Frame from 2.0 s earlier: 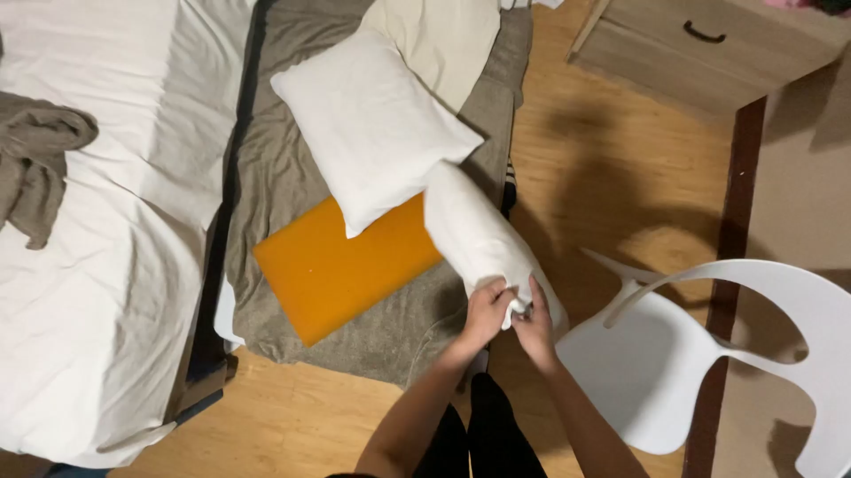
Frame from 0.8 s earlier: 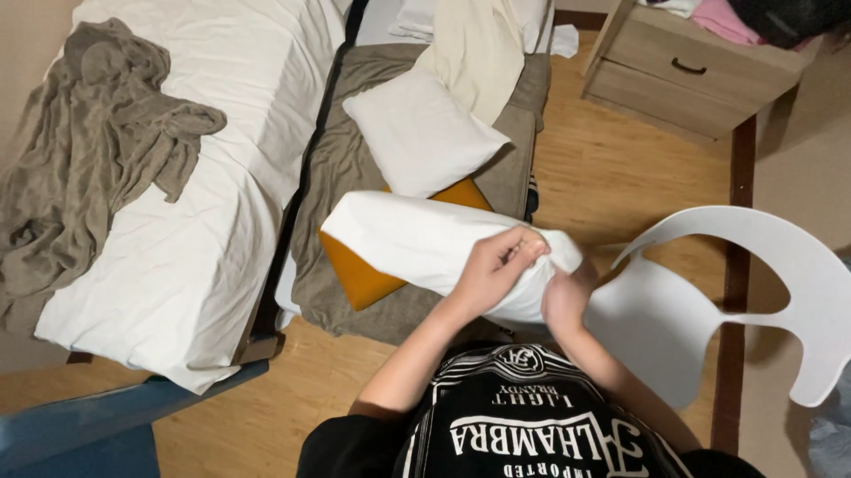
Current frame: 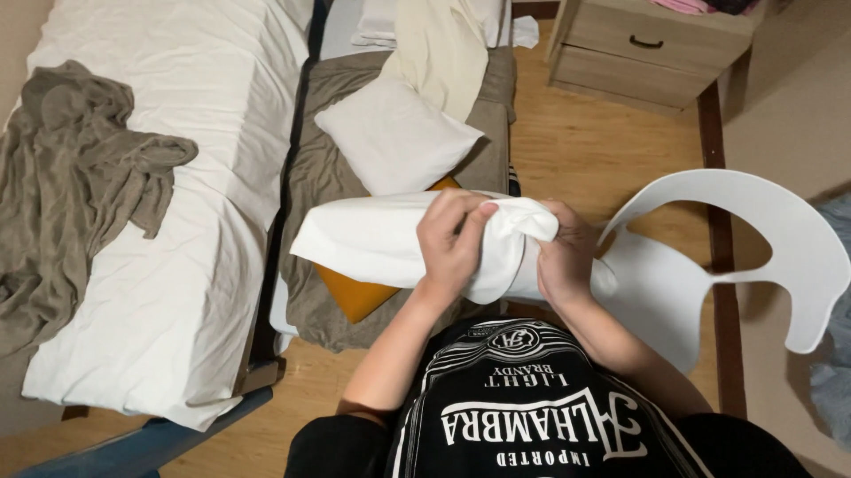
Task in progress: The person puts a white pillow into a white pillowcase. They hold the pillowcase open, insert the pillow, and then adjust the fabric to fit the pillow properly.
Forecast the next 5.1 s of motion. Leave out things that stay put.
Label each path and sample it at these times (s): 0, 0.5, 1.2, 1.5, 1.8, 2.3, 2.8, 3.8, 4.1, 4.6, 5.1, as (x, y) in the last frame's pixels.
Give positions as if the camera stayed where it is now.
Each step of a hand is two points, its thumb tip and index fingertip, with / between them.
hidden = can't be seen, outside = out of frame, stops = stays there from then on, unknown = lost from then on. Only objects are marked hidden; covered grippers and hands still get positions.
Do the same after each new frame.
white pillowcase: (432, 246) (449, 221) (434, 222) (426, 237) (454, 241) (533, 237) (651, 223) (517, 228) (489, 232) (429, 249) (426, 284)
left hand: (494, 203)/(496, 205) (432, 137)/(439, 152) (293, 143)/(310, 166) (217, 179)/(235, 190) (243, 208)/(254, 211) (290, 230)/(296, 227) (548, 283)/(535, 202) (438, 215)/(445, 223) (405, 220)/(415, 230) (371, 245)/(380, 251) (320, 261)/(325, 247)
right hand: (522, 221)/(528, 209) (573, 208)/(571, 197) (612, 217)/(599, 221) (633, 212)/(640, 213) (683, 185)/(674, 204) (742, 180)/(727, 230) (535, 210)/(546, 232) (539, 194)/(535, 183) (487, 224)/(475, 198) (424, 196)/(422, 207) (365, 251)/(383, 247)

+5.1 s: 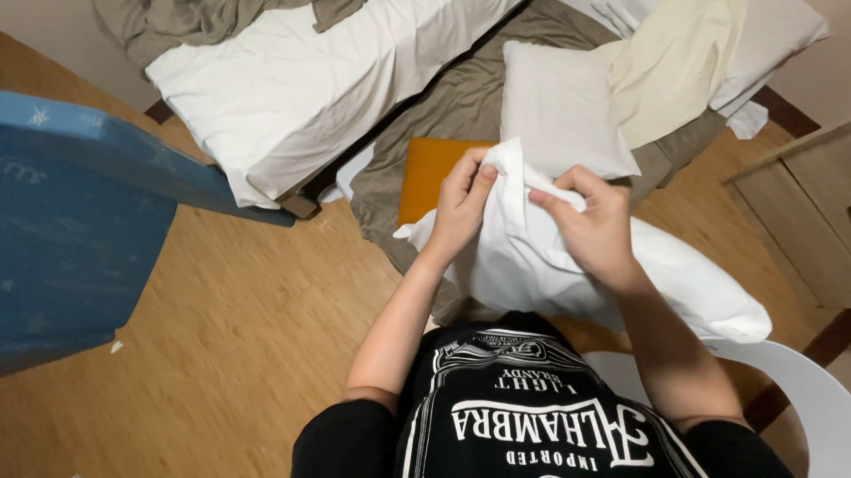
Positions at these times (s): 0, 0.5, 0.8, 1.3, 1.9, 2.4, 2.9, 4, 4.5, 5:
white pillowcase: (552, 259) (546, 229) (543, 233) (557, 239) (555, 226) (517, 231) (503, 233) (576, 197) (571, 203) (592, 218)
left hand: (489, 164)/(502, 157) (472, 186)/(479, 150) (452, 190)/(463, 172) (459, 174)/(474, 179) (452, 180)/(471, 182) (468, 189)/(483, 179) (443, 193)/(460, 180) (563, 248)/(530, 211) (522, 225)/(501, 219) (557, 192)/(541, 159)
right hand: (530, 189)/(549, 199) (524, 178)/(539, 182) (529, 186)/(545, 188) (531, 209)/(543, 208) (547, 192)/(560, 185) (533, 203)/(536, 201) (520, 256)/(532, 215) (537, 200)/(554, 220) (568, 154)/(589, 169) (549, 215)/(576, 227)

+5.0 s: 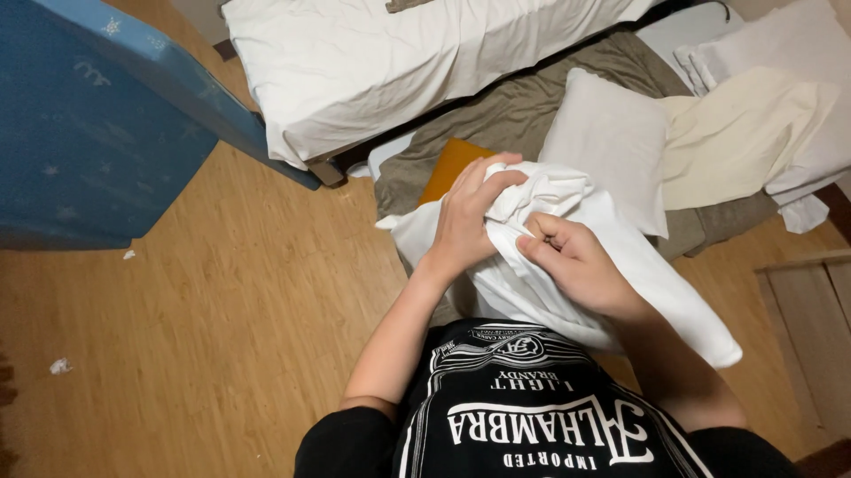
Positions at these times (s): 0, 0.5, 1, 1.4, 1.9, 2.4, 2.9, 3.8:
white pillowcase: (558, 252) (522, 243) (549, 195) (563, 225) (577, 236) (561, 224) (559, 217) (552, 226)
white pillow with green logos: (521, 229) (529, 216) (509, 249) (509, 265) (515, 292) (522, 287) (518, 287) (526, 280)
left hand: (534, 218)/(527, 181) (507, 192)/(500, 181) (474, 183)/(466, 164) (476, 232)/(486, 205) (508, 244)/(525, 214) (490, 244)/(513, 228) (473, 250)/(496, 233) (477, 241)/(504, 226)
right hand: (519, 237)/(541, 257) (516, 242)/(532, 211) (590, 199)/(567, 179) (575, 200)/(560, 206) (538, 243)/(519, 226) (562, 224)/(584, 194) (593, 203)/(633, 158) (605, 208)/(606, 223)

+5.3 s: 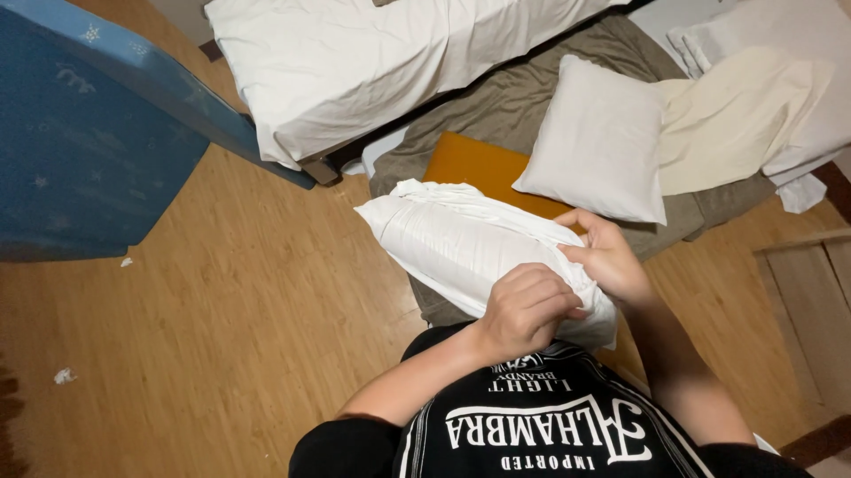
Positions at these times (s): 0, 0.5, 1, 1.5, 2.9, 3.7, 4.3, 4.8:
white pillowcase: (505, 246) (527, 240) (460, 269) (490, 237) (551, 273) (574, 308) (514, 196) (428, 264)
white pillow with green logos: (459, 246) (474, 228) (429, 237) (450, 201) (547, 177) (594, 229) (594, 219) (528, 216)
left hand: (584, 306)/(581, 307) (561, 283)/(559, 286) (528, 246)/(528, 254) (501, 230)/(504, 240) (469, 252)/(443, 237) (410, 212)/(419, 225) (428, 199)/(447, 193) (439, 170)/(456, 173)
right hand: (558, 247)/(554, 226) (558, 237)/(552, 230) (533, 292)/(546, 245) (528, 291)/(546, 291) (755, 132)/(741, 156) (828, 156)/(802, 197) (789, 125)/(777, 150) (561, 237)/(572, 180)

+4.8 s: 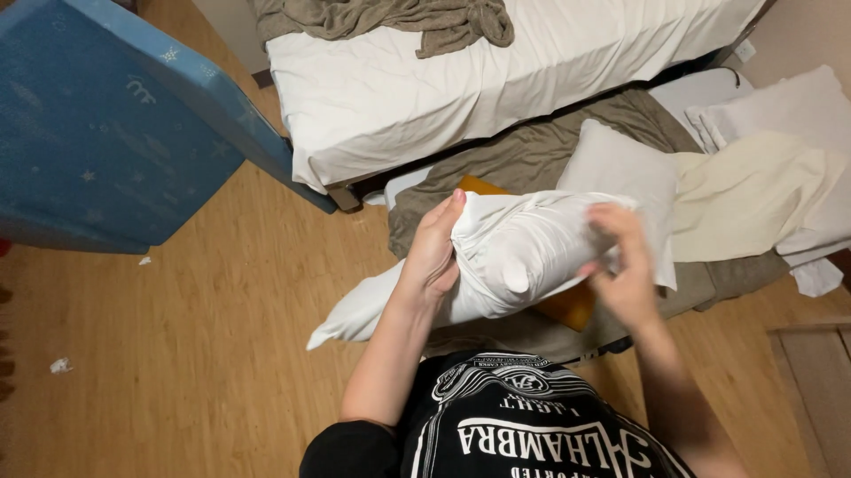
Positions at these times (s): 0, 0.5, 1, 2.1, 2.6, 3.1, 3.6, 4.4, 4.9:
white pillowcase: (445, 279) (442, 290) (488, 291) (503, 272) (497, 259) (496, 246) (499, 243) (511, 247) (544, 238)
white pillow with green logos: (545, 246) (561, 263) (608, 261) (630, 272) (626, 261) (617, 273) (586, 288) (632, 285) (638, 348)
left hand: (467, 193)/(482, 198) (468, 204)/(482, 210) (498, 228)/(487, 235) (507, 236)/(507, 217) (515, 228)/(486, 210) (506, 255)/(501, 246) (523, 269)/(513, 255) (569, 219)/(585, 218) (618, 250)/(645, 252)
right hand: (575, 268)/(589, 216) (483, 296)/(480, 288) (525, 268)/(530, 283) (578, 211)/(575, 233) (597, 166)/(588, 191) (587, 188)/(581, 211) (612, 194)/(600, 216) (607, 350)/(703, 317) (559, 388)/(656, 437)

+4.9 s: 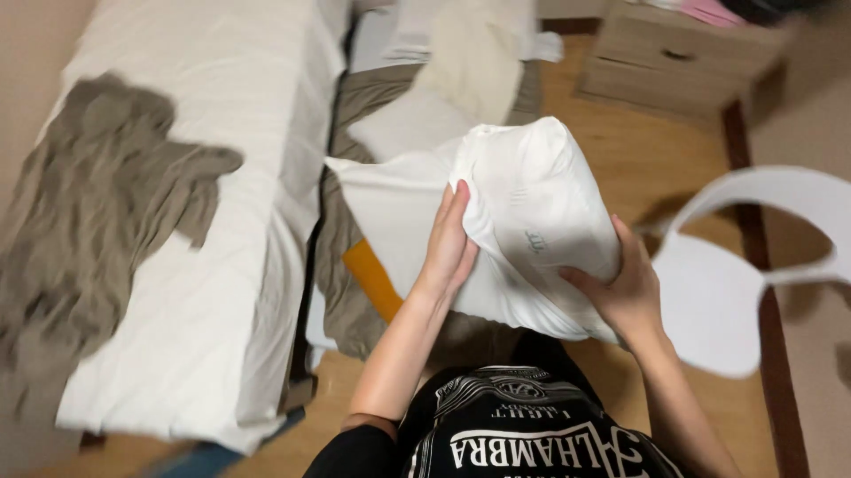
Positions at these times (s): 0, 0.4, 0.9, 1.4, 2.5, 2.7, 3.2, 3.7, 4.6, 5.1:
white pillowcase: (425, 232) (532, 248) (647, 439) outside (637, 423) (609, 418) (748, 457) outside outside outside
white pillow with green logos: (545, 199) (675, 290) (773, 433) outside (751, 442) (737, 438) outside outside outside outside
left hand: (462, 179)/(469, 159) (608, 213)/(621, 190) (726, 357)/(743, 303) outside (756, 300)/(764, 314) (738, 301)/(741, 312) outside outside outside outside
right hand: (558, 274)/(614, 215) (657, 410)/(751, 388) outside outside outside outside outside outside outside outside

